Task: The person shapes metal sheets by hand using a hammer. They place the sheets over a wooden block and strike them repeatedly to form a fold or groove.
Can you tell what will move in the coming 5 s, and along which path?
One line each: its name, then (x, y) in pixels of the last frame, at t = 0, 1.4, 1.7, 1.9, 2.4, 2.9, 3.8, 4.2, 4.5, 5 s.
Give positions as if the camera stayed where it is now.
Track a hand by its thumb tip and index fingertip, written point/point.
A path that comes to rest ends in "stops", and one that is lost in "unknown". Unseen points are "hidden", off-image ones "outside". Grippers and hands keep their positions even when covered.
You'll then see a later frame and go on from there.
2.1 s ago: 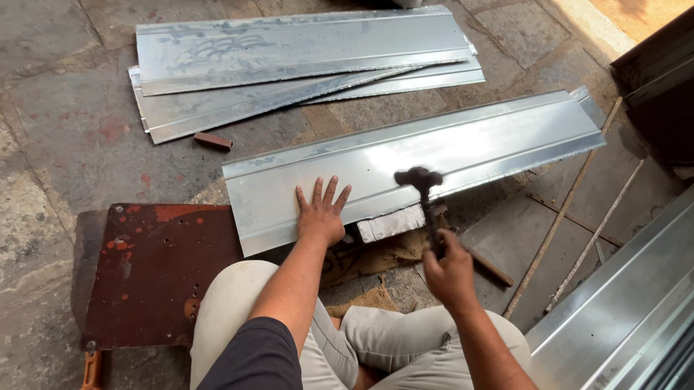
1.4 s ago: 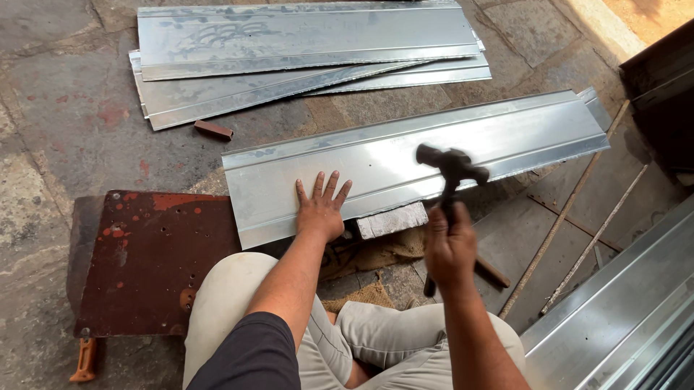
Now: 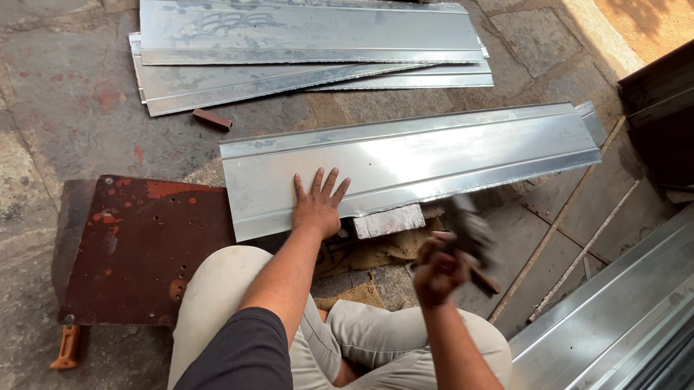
dark ball-peen hammer: (459, 238) (436, 198) (439, 221) (419, 212) (403, 223) (444, 220) (508, 202) (424, 215) (541, 225) (506, 212)
left hand: (341, 223)/(348, 179) (322, 211)/(342, 178) (320, 214)/(341, 180) (315, 213)/(339, 181) (309, 207)/(332, 181) (320, 225)/(331, 184) (305, 207)/(330, 182) (302, 211)/(330, 183) (306, 213)/(330, 182) (308, 213)/(330, 179)
right hand: (435, 248)/(427, 237) (439, 218)/(430, 219) (429, 238)/(435, 221) (419, 229)/(419, 222) (410, 229)/(415, 222) (433, 238)/(441, 222) (494, 233)/(487, 217) (425, 229)/(427, 225) (509, 240)/(507, 220) (485, 229)/(479, 218)

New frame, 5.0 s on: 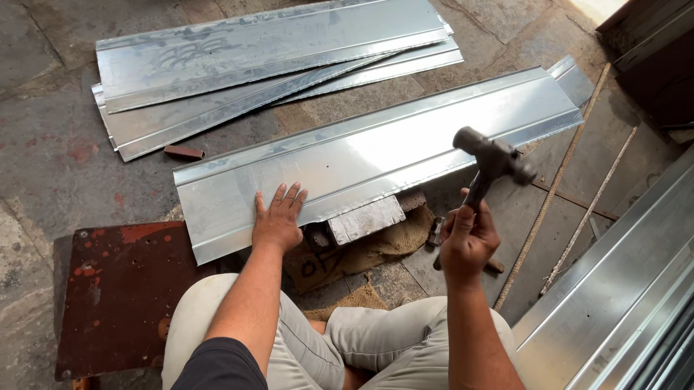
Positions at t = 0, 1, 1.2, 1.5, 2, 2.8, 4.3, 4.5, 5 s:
dark ball-peen hammer: (477, 193) (397, 213) (389, 221) (389, 219) (419, 224) (463, 237) (409, 225) (379, 224) (407, 216)
left hand: (290, 227)/(306, 189) (304, 233)/(306, 191) (293, 201)/(280, 181) (223, 190)/(175, 191) (237, 190)/(218, 205) (226, 176)/(213, 197) (206, 163)/(190, 184) (203, 161)/(186, 181) (193, 158)/(178, 179)
right hand: (459, 213)/(453, 202) (397, 222)/(400, 216) (391, 228)/(396, 223) (389, 230)/(393, 227) (410, 228)/(411, 237) (454, 255)/(460, 233) (399, 235)/(406, 216) (383, 230)/(389, 212) (405, 231)/(413, 214)

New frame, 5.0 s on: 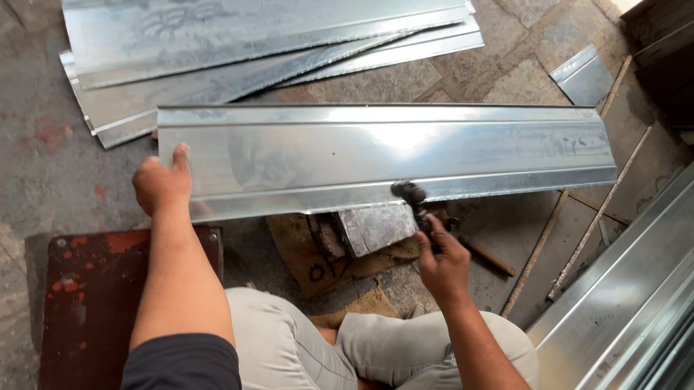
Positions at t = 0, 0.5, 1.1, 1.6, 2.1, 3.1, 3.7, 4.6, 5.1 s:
dark ball-peen hammer: (421, 219) (456, 215) (435, 217) (460, 233) (446, 240) (678, 213) (620, 187) (404, 239) (479, 250)
long grooved metal sheet: (387, 157) (372, 154) (365, 154) (401, 165) (427, 151) (440, 147) stops
left hand: (185, 146)/(167, 168) (178, 148)/(153, 166) (179, 149)/(157, 168) (243, 175)/(213, 187) (283, 201)/(246, 213) (297, 187)/(274, 200) (299, 186)/(274, 201) (304, 187)/(280, 198) (300, 186)/(281, 199)
right hand: (419, 234)/(427, 217) (439, 228)/(452, 210) (430, 227)/(437, 213) (452, 234)/(457, 224) (440, 249)/(446, 234) (618, 257)/(625, 229) (572, 229)/(571, 209) (415, 251)/(426, 228) (442, 266)/(459, 243)

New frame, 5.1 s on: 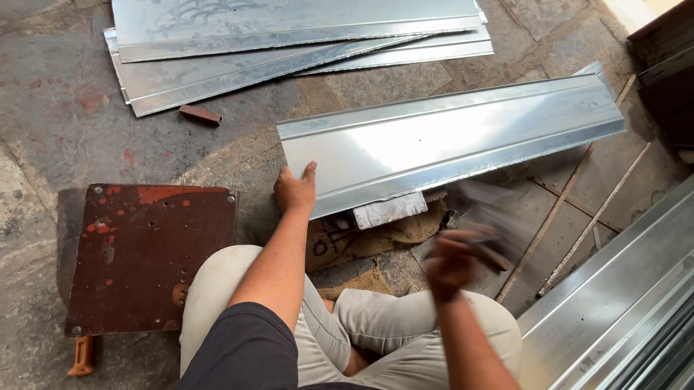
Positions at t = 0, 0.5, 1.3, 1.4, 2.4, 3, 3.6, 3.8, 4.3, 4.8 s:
dark ball-peen hammer: (477, 222) (594, 275) (384, 226) (448, 200) (385, 222) (397, 211) (408, 205) (545, 224) (524, 189) (479, 180)
right hand: (442, 235)/(460, 215) (507, 250)/(530, 224) (387, 240)/(396, 221) (436, 228)/(447, 209) (391, 235)/(394, 224) (396, 230)/(402, 214) (409, 227)/(411, 214) (500, 257)/(513, 225) (493, 229)/(500, 203) (470, 222)/(474, 201)

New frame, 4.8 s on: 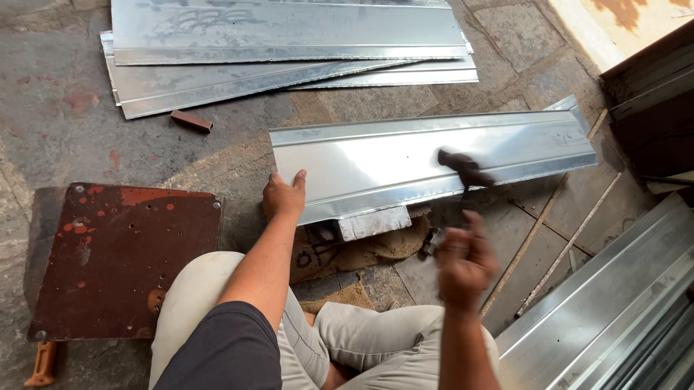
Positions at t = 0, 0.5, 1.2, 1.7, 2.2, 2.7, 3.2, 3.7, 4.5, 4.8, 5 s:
dark ball-peen hammer: (464, 198) (435, 207) (550, 228) (508, 203) (467, 202) (434, 214) (440, 216) (404, 228) (431, 231) (471, 207) (562, 202)
long grooved metal sheet: (432, 161) (428, 165) (429, 164) (428, 162) (428, 162) (426, 166) (428, 167) (428, 165) (433, 135) (434, 132) (430, 136)
left hand: (305, 173)/(285, 181) (303, 173)/(284, 181) (303, 173)/(282, 180) (302, 174)/(283, 182) (302, 175)/(282, 184) (301, 175)/(280, 185) (302, 173)/(281, 182) (299, 175)/(281, 181) (324, 173)/(299, 184) (324, 176)/(300, 184) (323, 179)/(300, 184)
right hand: (455, 239)/(459, 219) (433, 240)/(442, 220) (504, 256)/(516, 229) (480, 241)/(487, 222) (457, 235)/(454, 225) (430, 235)/(432, 229) (429, 239)/(428, 234) (405, 241)/(409, 239) (424, 239)/(421, 250) (462, 224)/(451, 227) (540, 224)/(519, 223)

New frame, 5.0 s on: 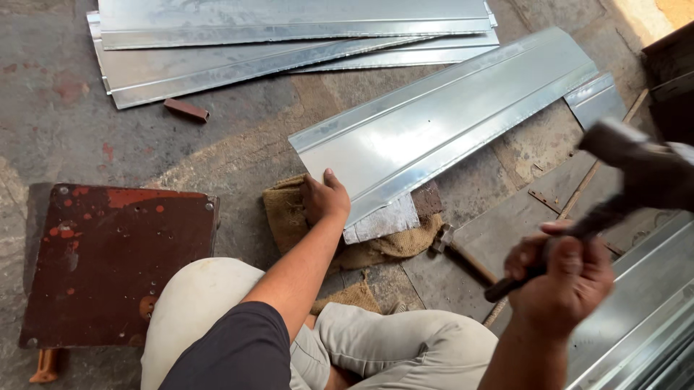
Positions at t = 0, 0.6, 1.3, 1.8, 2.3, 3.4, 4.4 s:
dark ball-peen hammer: (602, 213) (412, 220) (458, 196) (422, 217) (384, 238) (387, 231) (389, 229)
long grooved metal sheet: (447, 121) (449, 115) (454, 105) (451, 114) stops
right hand: (573, 237)/(547, 232) (413, 235)/(420, 245) (455, 229)/(448, 237) (420, 241)/(420, 250) (387, 255)/(396, 265) (394, 249)/(400, 255) (394, 242)/(398, 251)

